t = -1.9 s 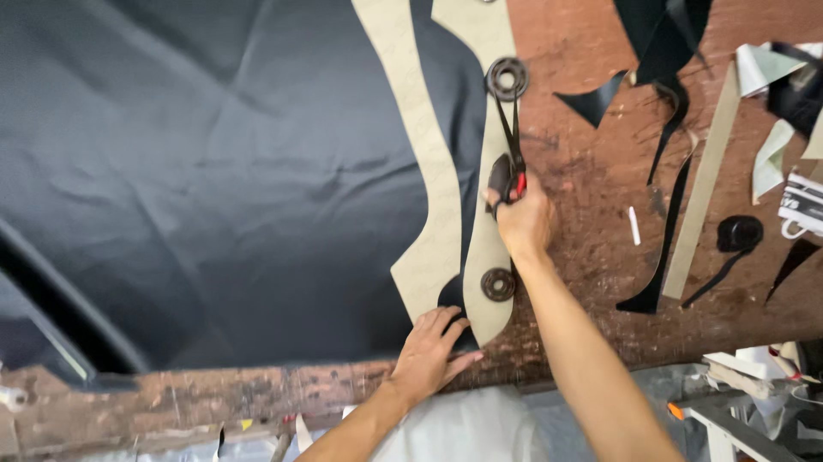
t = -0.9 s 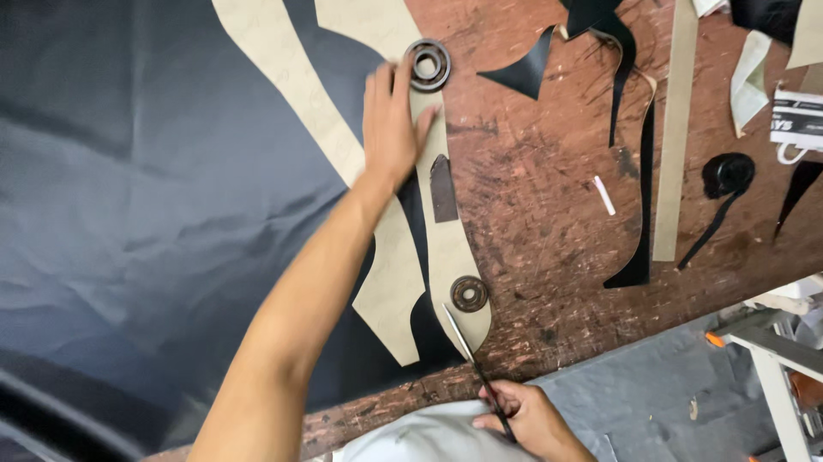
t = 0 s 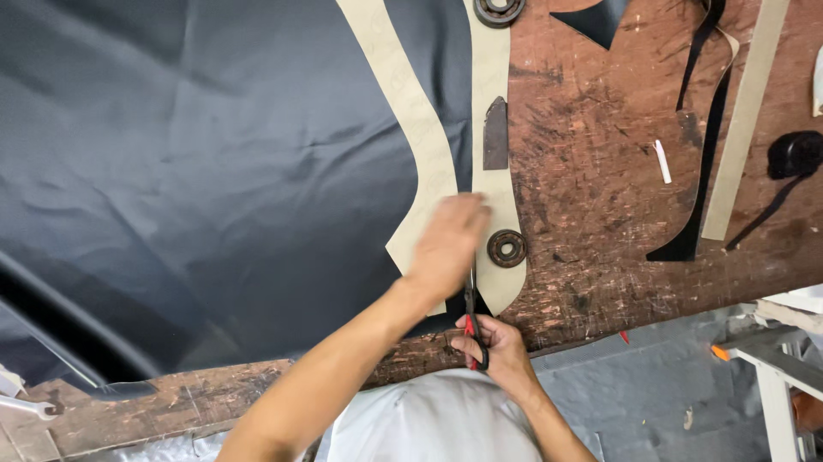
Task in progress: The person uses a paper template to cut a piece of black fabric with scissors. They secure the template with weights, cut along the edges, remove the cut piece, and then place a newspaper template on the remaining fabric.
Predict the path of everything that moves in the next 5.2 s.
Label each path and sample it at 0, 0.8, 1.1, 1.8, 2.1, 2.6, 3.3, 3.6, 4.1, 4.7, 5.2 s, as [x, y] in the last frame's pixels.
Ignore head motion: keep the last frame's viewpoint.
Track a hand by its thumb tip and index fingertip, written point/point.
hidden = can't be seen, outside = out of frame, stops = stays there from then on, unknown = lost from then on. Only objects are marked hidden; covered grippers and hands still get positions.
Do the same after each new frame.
red and black scissors: [471, 302] [464, 271] [464, 260] [463, 231] [467, 210] [464, 208] [465, 193] [467, 182] [462, 158] [459, 132] [461, 97]
left hand: [469, 246]/[487, 215] [513, 259]/[506, 229] [514, 257]/[507, 228] [528, 214]/[524, 197] [514, 150]/[497, 116] [510, 136]/[494, 100] [509, 138]/[496, 97] [510, 133]/[496, 95] [514, 137]/[508, 99] [518, 132]/[507, 108] [487, 3]/outside
right hand: [455, 343]/[459, 329] [452, 319]/[455, 308] [442, 311]/[453, 300] [447, 282]/[454, 274] [457, 274]/[458, 271] [461, 266]/[463, 262] [465, 240]/[463, 237] [451, 239]/[460, 230] [447, 212]/[458, 209] [442, 183]/[452, 181] [453, 172]/[459, 170]

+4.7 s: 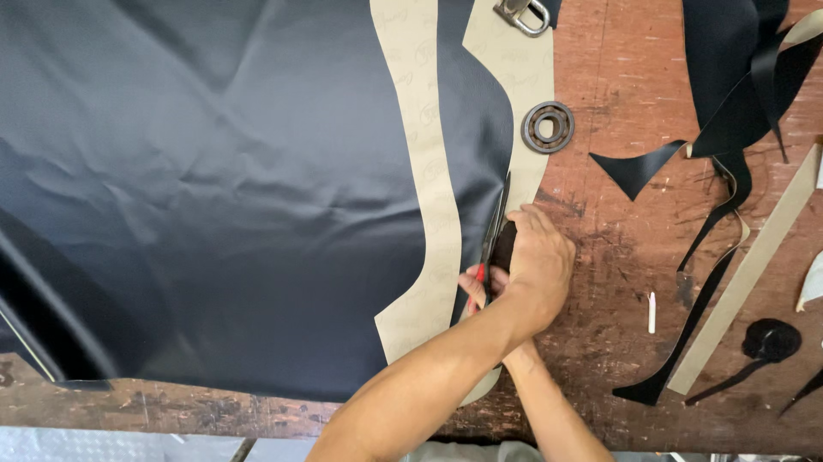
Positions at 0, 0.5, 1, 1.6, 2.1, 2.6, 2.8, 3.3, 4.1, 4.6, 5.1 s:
red and black scissors: [492, 234] [504, 199] [507, 189] [512, 186] [519, 166] [531, 146] [537, 143] [545, 131] [541, 110] [528, 92] [519, 84]
left hand: [551, 262]/[546, 232] [560, 132]/[543, 90] [564, 128]/[543, 107] [479, 88]/[507, 71] [469, 88]/[504, 73] [455, 72]/[488, 44] [451, 65]/[486, 43] [449, 56]/[487, 42] [442, 40]/[477, 25] [435, 36]/[476, 27] [441, 22]/[484, 9]
right hand: [461, 279]/[471, 277] [475, 268]/[481, 266] [487, 259]/[490, 255] [497, 231]/[497, 228] [514, 212]/[512, 213] [532, 191]/[531, 196] [542, 188]/[539, 191] [553, 175]/[554, 178] [555, 158]/[554, 155] [544, 144]/[542, 137] [537, 134]/[534, 127]

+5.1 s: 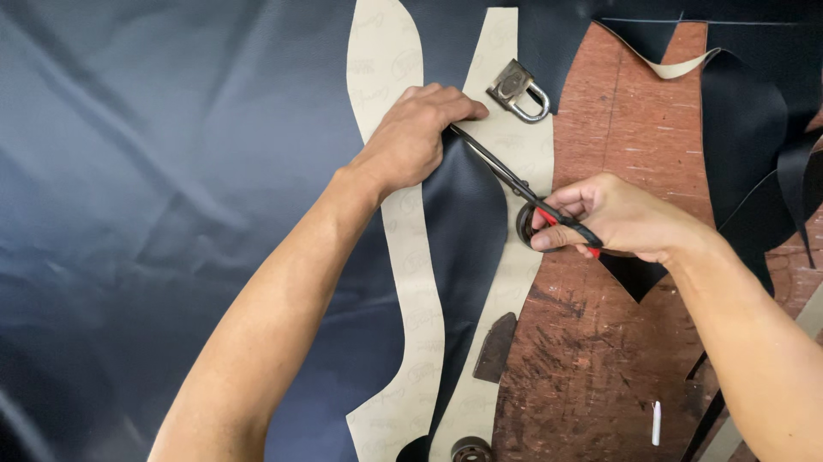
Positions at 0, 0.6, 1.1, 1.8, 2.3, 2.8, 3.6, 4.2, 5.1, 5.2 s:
red and black scissors: [519, 187] [518, 219] [457, 176] [448, 155] [464, 116] [477, 83] [483, 77] [436, 428] [642, 307] [675, 289]
large steel ball bearing: [539, 225] [539, 225] [539, 225] [539, 225] [539, 225] [539, 225] [539, 225] [626, 256] [731, 294] [773, 274]
small dark ball bearing: [472, 453] [472, 453] [472, 453] [472, 453] [472, 453] [472, 453] [472, 453] [472, 453] [691, 345] [732, 328]
metal padlock: [518, 91] [518, 91] [518, 91] [518, 91] [518, 91] [518, 91] [521, 31] [619, 196] [741, 258] [770, 238]
flat dark metal plate: [495, 348] [495, 348] hidden hidden hidden hidden hidden hidden [681, 272] [708, 255]
beige template with squared ends and matching black cut piece: [514, 285] [514, 285] [514, 285] [514, 285] [514, 285] [514, 285] [514, 285] [514, 285] [523, 242] [527, 251]
left hand: [437, 121]/[485, 111] [549, 91]/[550, 26] [565, 96]/[551, 32] [538, 101]/[549, 21] [533, 107]/[553, 22] [534, 105]/[554, 24] [577, 58]/[550, 12] [607, 226]/[614, 188] [468, 443]/[460, 411] [462, 442]/[460, 416]
right hand: [537, 245]/[535, 233] [506, 262]/[505, 249] [434, 219]/[457, 237] [417, 183]/[435, 227] [436, 150]/[446, 184] [449, 120]/[457, 150] [445, 131]/[454, 137] [437, 449]/[451, 426] [597, 338]/[610, 335] [625, 325]/[654, 318]

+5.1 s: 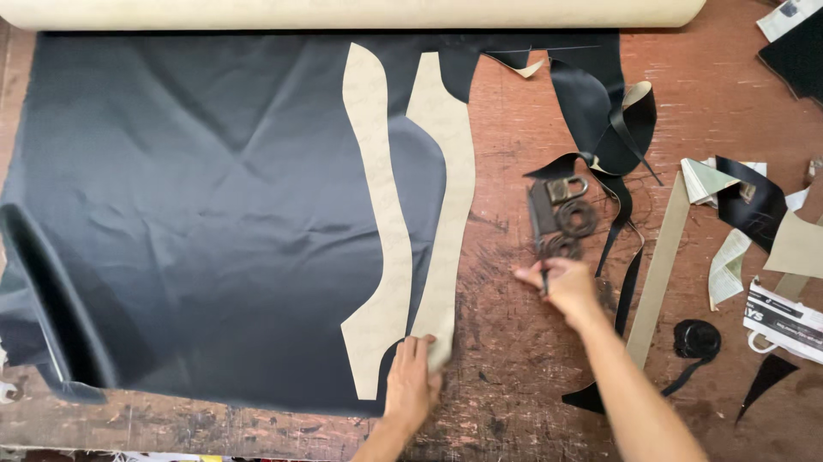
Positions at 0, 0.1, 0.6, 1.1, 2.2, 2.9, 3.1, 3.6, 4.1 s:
red and black scissors: [539, 246] [556, 233] [572, 249] [568, 236] stops
white chalk stick: [585, 314] [585, 314] [585, 314] [562, 324] [477, 384] [445, 361] [457, 352] [468, 358] [508, 419]
large steel ball bearing: [576, 218] [597, 204] [608, 193] stops
small dark ball bearing: [561, 250] [583, 238] [613, 227] stops
metal padlock: [566, 190] [578, 178] [585, 171] stops
flat dark metal plate: [543, 208] [556, 198] [566, 191] stops
beige template with squared ends and matching black cut piece: [454, 212] [457, 214] [449, 313] [438, 236] [427, 251] [415, 249] [415, 249] [415, 249] [450, 264]
left hand: [440, 372]/[430, 341] [433, 366]/[430, 345] [400, 413]/[417, 333] [423, 101]/[439, 106] [374, 361]/[373, 343] [441, 395]/[429, 335] [442, 393]/[428, 334] [441, 387]/[425, 328] [458, 295]/[448, 264]
right hand: [518, 275]/[530, 278] [535, 264]/[556, 262] [575, 287]/[599, 249] [561, 331]/[572, 311] [468, 394]/[466, 376] [446, 372]/[442, 360] [448, 366]/[446, 361] [461, 365]/[462, 355] [509, 428]/[507, 415]

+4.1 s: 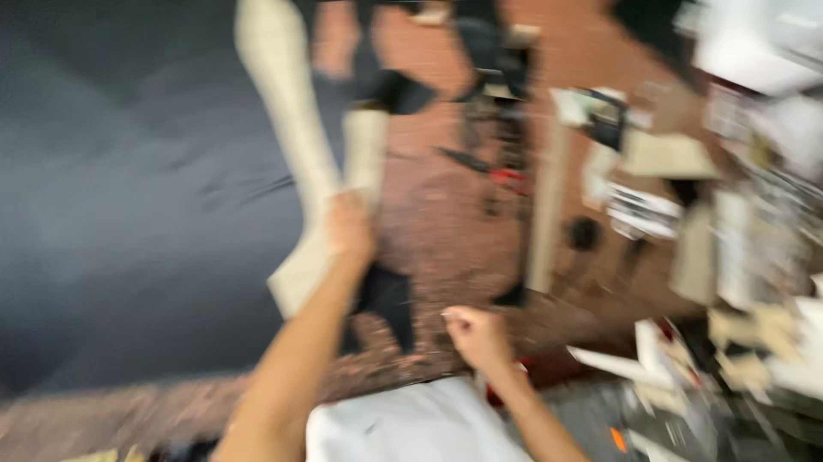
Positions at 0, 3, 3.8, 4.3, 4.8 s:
white chalk stick: [449, 316] hidden [592, 284] [315, 238] [317, 230]
large black fabric sheet: [135, 193] [135, 193] [135, 193] [69, 230] [84, 235]
right hand: [451, 316]/[447, 308] [702, 370]/[701, 373] [575, 282]/[578, 270] [301, 264]/[311, 233] [294, 264]/[308, 225]

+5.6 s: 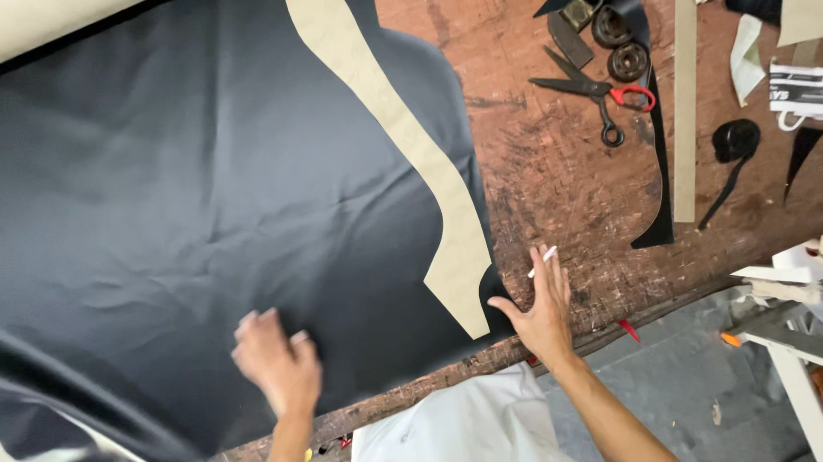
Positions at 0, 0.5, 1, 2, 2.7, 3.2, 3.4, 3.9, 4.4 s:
beige template with pointed leaf-shaped end: [411, 139] [411, 139] [433, 147] [426, 162] [426, 165] [428, 168] [430, 170] [428, 164] [430, 162]
left hand: [301, 341]/[270, 319] [360, 270]/[336, 241] [425, 142]/[414, 104] [404, 125]/[391, 95] [401, 127]/[393, 100] [404, 130]/[395, 101] [404, 131]/[396, 102] [410, 131]/[402, 98] [407, 126]/[400, 94]
right hand: [492, 302]/[536, 250] [489, 308]/[536, 252] [475, 316]/[531, 258] [472, 311]/[524, 258] [479, 314]/[531, 259] stops

